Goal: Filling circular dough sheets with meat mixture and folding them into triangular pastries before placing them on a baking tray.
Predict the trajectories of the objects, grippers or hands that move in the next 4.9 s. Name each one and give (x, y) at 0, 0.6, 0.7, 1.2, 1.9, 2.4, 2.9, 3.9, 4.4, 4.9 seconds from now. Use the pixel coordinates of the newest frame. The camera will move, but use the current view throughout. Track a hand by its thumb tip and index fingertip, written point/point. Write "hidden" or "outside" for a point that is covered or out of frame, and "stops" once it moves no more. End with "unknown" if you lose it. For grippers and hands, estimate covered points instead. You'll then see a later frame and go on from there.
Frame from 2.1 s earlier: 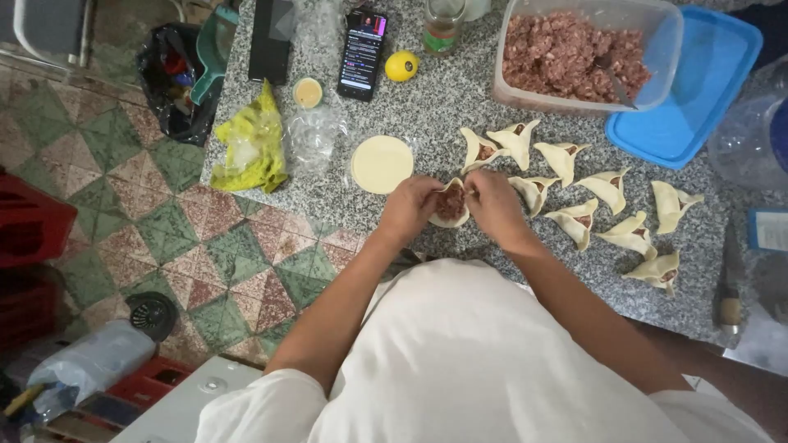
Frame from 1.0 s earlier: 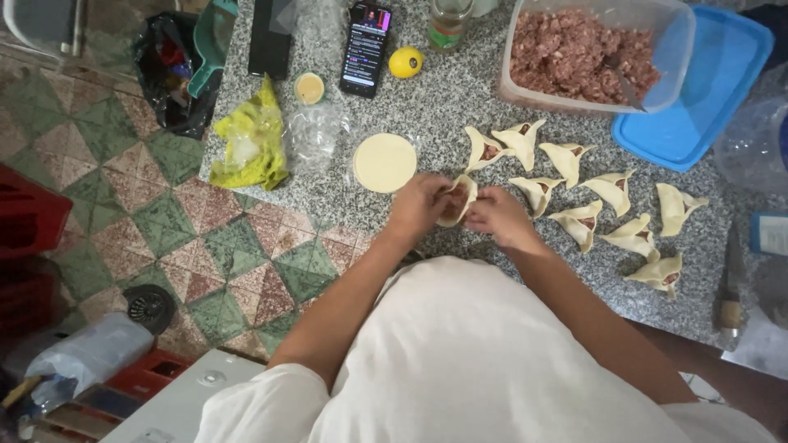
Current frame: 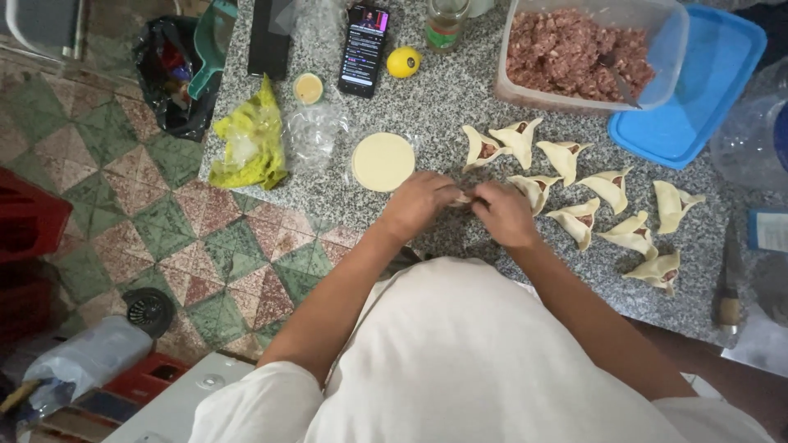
meat-filled dough pastry: (461, 197) (452, 195) (450, 195) (444, 203) (443, 203) (442, 204) (443, 206) (444, 209) (445, 210) (452, 210)
left hand: (453, 199)/(460, 199) (445, 201)/(442, 197) (439, 207)/(441, 201) (437, 207)/(447, 193) (428, 201)/(429, 181) (434, 209)/(442, 186) (437, 208)/(443, 189) (428, 202)/(440, 186) (432, 199)/(442, 190) (447, 198)/(438, 206)
right hand: (472, 204)/(472, 198) (466, 205)/(466, 197) (465, 206)/(468, 201) (458, 204)/(444, 188) (454, 201)/(455, 187) (452, 211)/(445, 176) (444, 207)/(440, 173) (463, 206)/(454, 187) (460, 209)/(460, 189) (442, 227)/(464, 236)

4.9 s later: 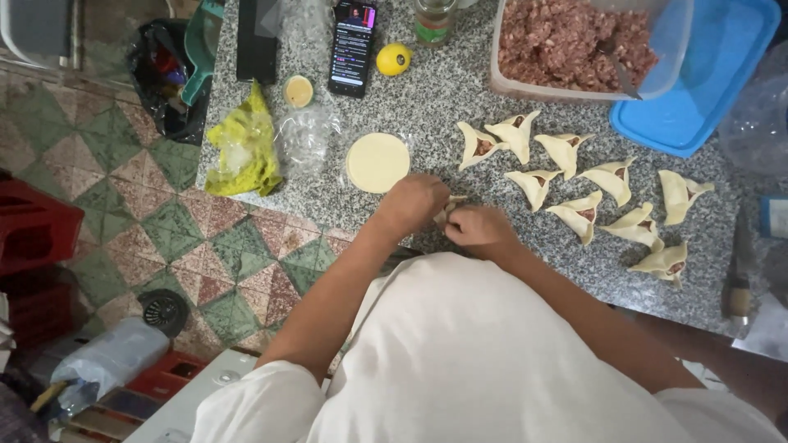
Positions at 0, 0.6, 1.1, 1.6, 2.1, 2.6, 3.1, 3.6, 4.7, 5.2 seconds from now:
meat-filled dough pastry: (449, 209) (445, 209) (444, 208) (489, 193) stops
round dough sheet: (378, 162) (378, 162) (378, 162) (378, 162) (378, 162) (378, 162) (378, 162) (381, 159) (376, 166) (292, 156)
clear plastic separator film: hidden hidden hidden hidden hidden hidden hidden hidden (381, 159) (300, 151)
left hand: (443, 198)/(435, 206) (438, 199)/(444, 197) (434, 204)/(437, 199) (474, 202)/(477, 183) (470, 196)/(476, 188) (465, 199)/(475, 189) (396, 184)/(393, 178) (406, 179)/(402, 173) (372, 165)/(374, 158) (290, 163)/(298, 146)
right hand: (440, 226)/(463, 234) (440, 231)/(458, 236) (446, 225)/(461, 230) (500, 211)/(511, 202) (506, 211)/(510, 214) (505, 212)/(512, 211) (503, 251)/(507, 237) (461, 235)/(464, 225) (397, 176)/(408, 172) (372, 172)/(397, 158)

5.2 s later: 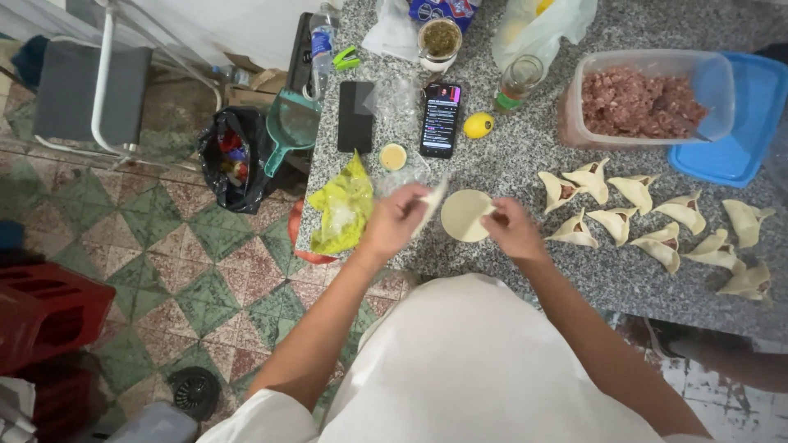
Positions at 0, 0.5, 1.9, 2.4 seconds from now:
round dough sheet: (430, 207) (459, 232) (491, 211) (526, 226)
clear plastic separator film: (433, 202) (457, 230) (431, 209) (407, 196)
left hand: (423, 213)/(431, 198) (452, 227)/(452, 214) (408, 226)/(418, 221) (382, 213)/(388, 205)
right hand: (478, 218)/(492, 205) (465, 233)/(461, 224) (531, 215)/(523, 207) (534, 227)/(534, 212)

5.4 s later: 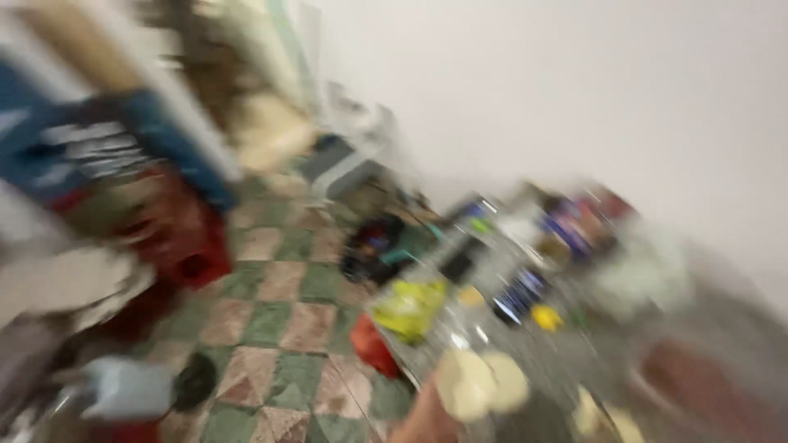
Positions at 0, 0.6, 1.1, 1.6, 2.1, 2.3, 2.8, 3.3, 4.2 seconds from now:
round dough sheet: (464, 384) (471, 362) (469, 348) (469, 344) (474, 354) (471, 354) (474, 356) (474, 356) (495, 355)
metal spoon: hidden outside (713, 415) (724, 416) (704, 410) (713, 413) (687, 406) (696, 394) (680, 410)
left hand: (466, 412)/(472, 387) (461, 338)/(483, 344) (462, 322)/(484, 332) (461, 316)/(483, 325) (465, 323)/(487, 332) (461, 324)/(482, 333) (461, 326)/(484, 336) (461, 326)/(483, 335) (484, 319)/(507, 334)
right hand: outside/(761, 325) outside (707, 413)/(710, 407) outside/(722, 431) (730, 437)/(710, 410) outside/(734, 426) (716, 424)/(692, 404) (719, 417)/(706, 396) (697, 428)/(695, 414)

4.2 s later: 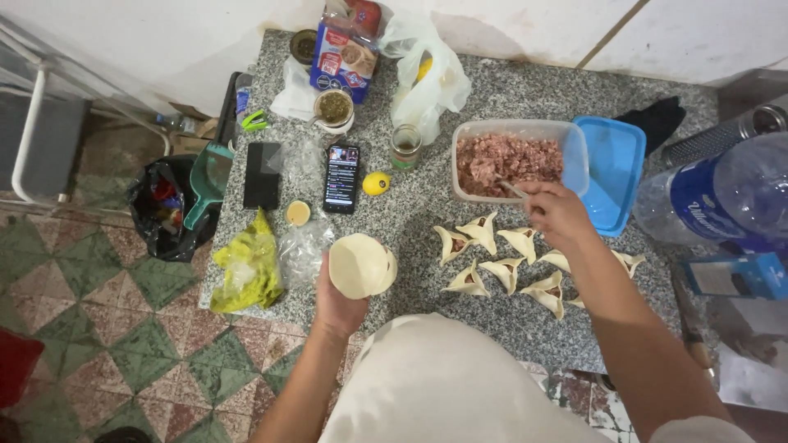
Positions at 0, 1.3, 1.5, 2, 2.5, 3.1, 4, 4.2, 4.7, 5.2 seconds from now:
round dough sheet: (358, 266) (423, 199) (418, 201) (411, 203) (411, 208) (423, 213) (412, 225) (412, 225) (415, 228) (420, 226)
metal spoon: (513, 190) (434, 218) (437, 212) (433, 227) (436, 210) (450, 217) (465, 222) (525, 184) (515, 206) (443, 231)
left hand: (324, 244)/(357, 236) (390, 181)/(425, 174) (385, 185)/(422, 177) (378, 188)/(420, 178) (375, 192)/(420, 183) (398, 196)/(424, 188) (370, 208)/(413, 191) (369, 208)/(414, 194) (373, 209)/(417, 194) (381, 207)/(422, 196)
right hand: (528, 197)/(523, 184) (464, 258)/(447, 234) (471, 252)/(452, 226) (467, 269)/(449, 241) (474, 254)/(458, 228) (481, 244)/(464, 229) (495, 248)/(481, 229) (543, 213)/(539, 200) (529, 221)/(519, 212) (479, 262)/(457, 247)

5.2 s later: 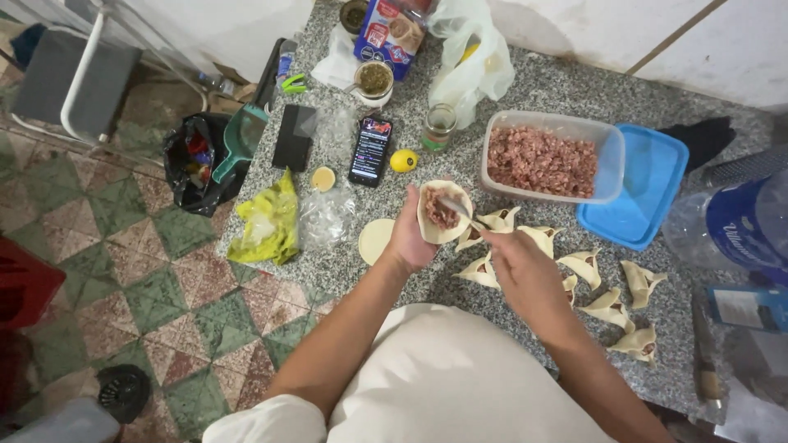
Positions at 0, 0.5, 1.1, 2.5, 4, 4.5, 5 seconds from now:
round dough sheet: (443, 210) (446, 209) (440, 206) (442, 208) (434, 269) (427, 273) (423, 280)
metal spoon: (467, 217) (460, 218) (468, 215) (469, 211) (573, 166) stops
left hand: (408, 186)/(450, 181) (408, 183)/(449, 176) (402, 180)/(446, 175) (404, 181)/(448, 176) (397, 238)/(445, 239) (420, 252)/(421, 253) (411, 273)/(417, 262)
right hand: (498, 252)/(479, 235) (490, 248)/(472, 229) (492, 252)/(478, 235) (496, 245)/(483, 228) (461, 255)/(458, 256) (448, 279)/(450, 278) (436, 288)/(442, 284)

